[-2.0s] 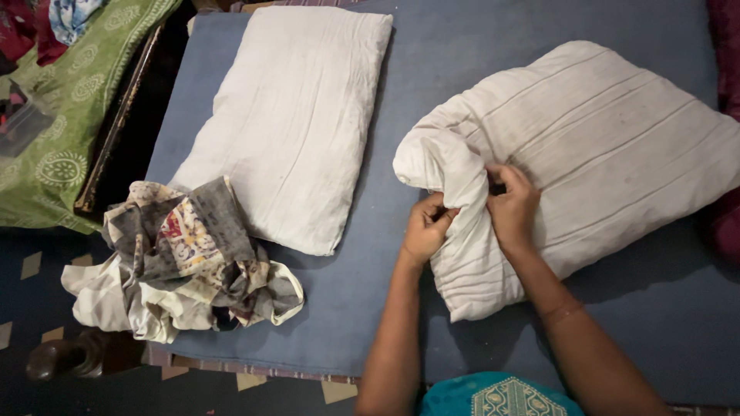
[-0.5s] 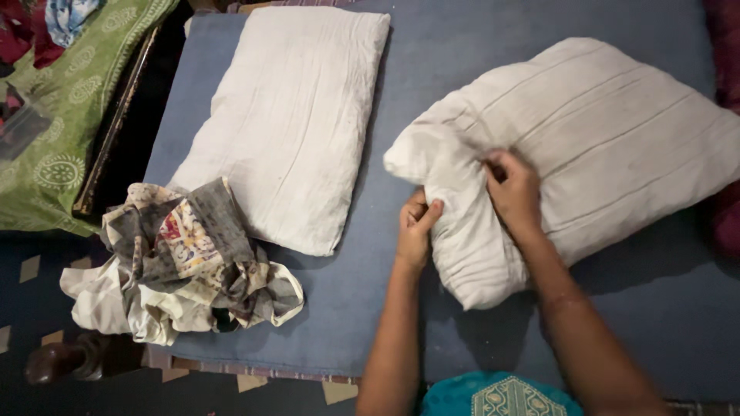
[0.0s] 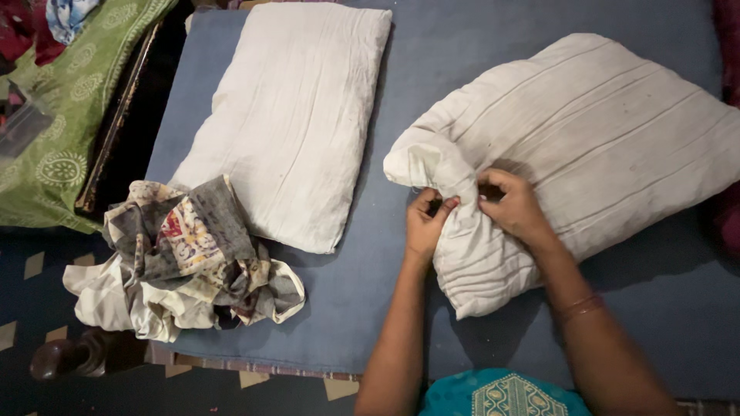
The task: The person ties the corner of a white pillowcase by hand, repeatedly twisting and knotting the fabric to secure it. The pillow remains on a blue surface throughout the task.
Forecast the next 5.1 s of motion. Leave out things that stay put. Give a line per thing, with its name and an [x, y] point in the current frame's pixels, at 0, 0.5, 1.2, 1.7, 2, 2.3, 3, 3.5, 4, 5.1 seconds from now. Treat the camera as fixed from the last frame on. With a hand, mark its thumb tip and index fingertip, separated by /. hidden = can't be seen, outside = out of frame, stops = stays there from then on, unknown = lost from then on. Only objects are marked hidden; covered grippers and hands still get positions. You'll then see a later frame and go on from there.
left hand: [457, 201]/[446, 206] [438, 199]/[442, 218] [445, 197]/[443, 190] [454, 215]/[460, 207] [447, 201]/[441, 202] [455, 215]/[456, 211] [454, 206]/[455, 205] [442, 204]/[439, 200] [463, 218]/[455, 199] [436, 210]/[436, 198]
right hand: [474, 199]/[473, 183] [489, 168]/[506, 161] [469, 199]/[468, 181] [517, 157]/[523, 150] [471, 202]/[474, 189] [510, 158]/[518, 150] [467, 197]/[485, 181] [476, 205]/[474, 185] [479, 200]/[479, 184] [471, 198]/[476, 187]

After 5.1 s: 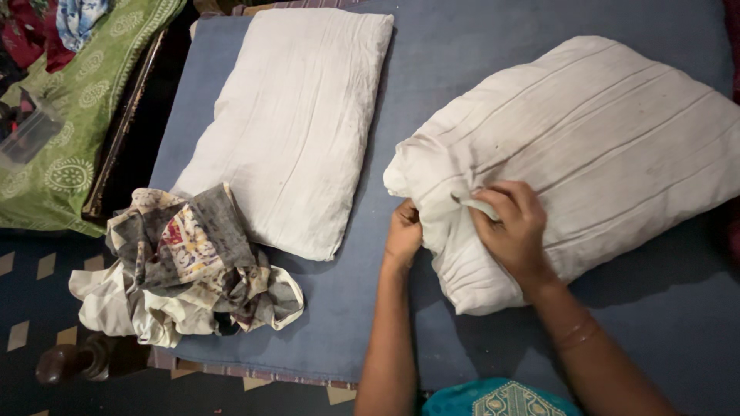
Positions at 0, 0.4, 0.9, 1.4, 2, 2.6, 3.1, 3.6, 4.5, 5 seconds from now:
white pillow with stitched lines: [565, 165] [566, 166] [583, 158] [574, 164] [568, 166] [565, 167] [577, 161] [568, 166] [568, 164] [565, 175]
left hand: [438, 214]/[438, 201] [443, 217]/[444, 207] [455, 233]/[450, 224] [454, 216]/[457, 207] [449, 212]/[447, 208] [443, 208]/[440, 204] [466, 238]/[466, 232] [446, 211]/[447, 203] [450, 222]/[457, 207] [442, 220]/[444, 211]
right hand: [471, 202]/[476, 192] [458, 211]/[461, 193] [532, 170]/[532, 156] [496, 187]/[494, 176] [476, 210]/[468, 193] [468, 219]/[468, 191] [500, 184]/[509, 170] [463, 211]/[473, 196] [485, 200]/[492, 181] [462, 215]/[471, 198]

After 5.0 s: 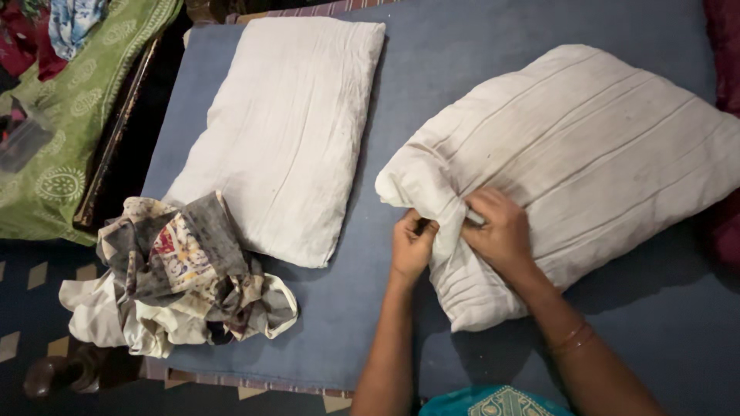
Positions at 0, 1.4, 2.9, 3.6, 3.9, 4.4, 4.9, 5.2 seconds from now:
left hand: [437, 223]/[439, 214] [445, 216]/[450, 205] [426, 214]/[425, 218] [449, 224]/[444, 207] [454, 219]/[450, 204] [429, 208]/[427, 207] [438, 216]/[434, 206] [428, 209]/[420, 204]
right hand: [456, 218]/[465, 200] [464, 214]/[470, 195] [461, 232]/[459, 224] [471, 210]/[473, 203] [469, 210]/[463, 206] [473, 218]/[473, 219] [455, 222]/[458, 213] [480, 246]/[484, 252]

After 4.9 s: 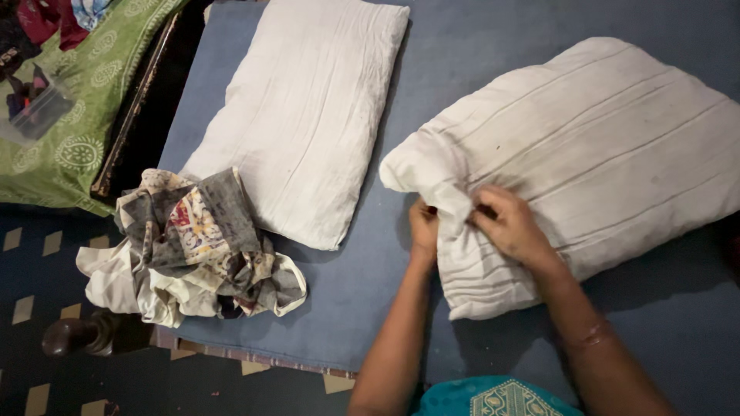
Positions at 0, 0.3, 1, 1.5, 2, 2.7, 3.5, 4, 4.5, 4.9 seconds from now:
white pillow with stitched lines: [573, 169] [572, 166] [576, 165] [589, 165] [577, 171] [575, 168] [579, 165] [583, 159] [569, 170] [566, 159]
left hand: [451, 208]/[447, 198] [441, 201]/[432, 195] [458, 215]/[457, 203] [470, 245]/[459, 249] [462, 212]/[462, 203] [463, 211]/[458, 200] [476, 233]/[481, 218] [465, 215]/[471, 207] [418, 195]/[425, 194] [384, 190]/[395, 190]
right hand: [470, 214]/[473, 205] [496, 239]/[499, 245] [486, 201]/[487, 185] [552, 162]/[552, 150] [481, 201]/[490, 189] [479, 205]/[483, 189] [505, 185]/[504, 170] [529, 137]/[542, 137] [451, 286]/[449, 236] [445, 208]/[467, 181]

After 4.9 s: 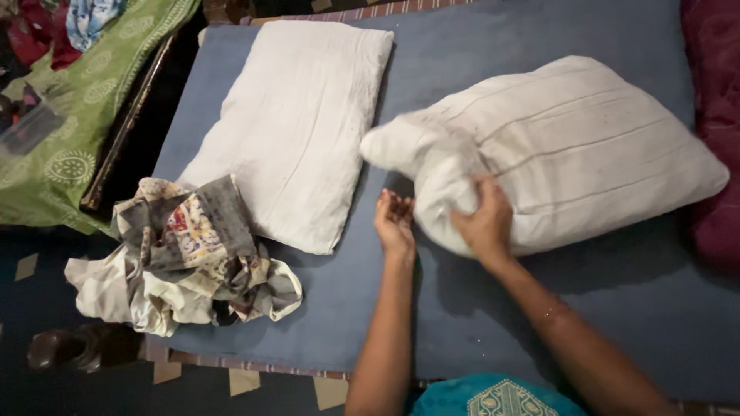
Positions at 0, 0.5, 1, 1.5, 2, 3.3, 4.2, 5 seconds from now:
white pillow with stitched lines: [555, 157] [549, 155] [532, 187] [553, 248] [558, 233] [561, 224] [553, 224] [555, 225]
left hand: [383, 194]/[392, 195] [380, 214]/[408, 185] [358, 214]/[398, 181] [420, 177]/[424, 162] [444, 178]/[441, 164] [469, 189]/[464, 176] [469, 192]/[466, 183] [464, 196]/[460, 183]
right hand: [445, 205]/[466, 179] [556, 245]/[556, 172] [611, 281]/[623, 238] [441, 163]/[443, 156] [444, 193]/[458, 148] [488, 192]/[489, 167] [480, 186]/[481, 165] [482, 179]/[483, 168]

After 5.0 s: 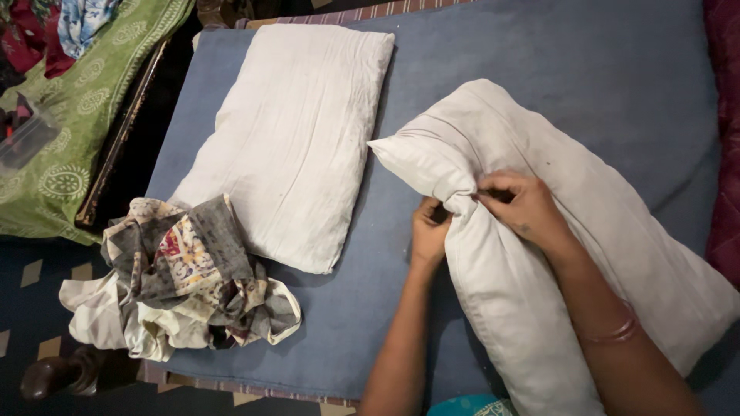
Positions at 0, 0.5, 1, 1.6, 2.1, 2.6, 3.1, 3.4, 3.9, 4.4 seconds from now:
left hand: [460, 210]/[456, 196] [459, 217]/[467, 203] [459, 205]/[456, 194] [451, 203]/[450, 192] [457, 221]/[458, 208] [451, 201]/[454, 194] [441, 200]/[442, 195] [451, 216]/[455, 205] [459, 215]/[465, 196] [445, 201]/[447, 192]
right hand: [478, 196]/[479, 184] [505, 174]/[512, 166] [472, 199]/[476, 187] [469, 201]/[473, 185] [527, 158]/[535, 151] [471, 199]/[478, 183] [462, 198]/[462, 181] [514, 152]/[523, 144] [493, 167]/[500, 153] [464, 195]/[469, 176]

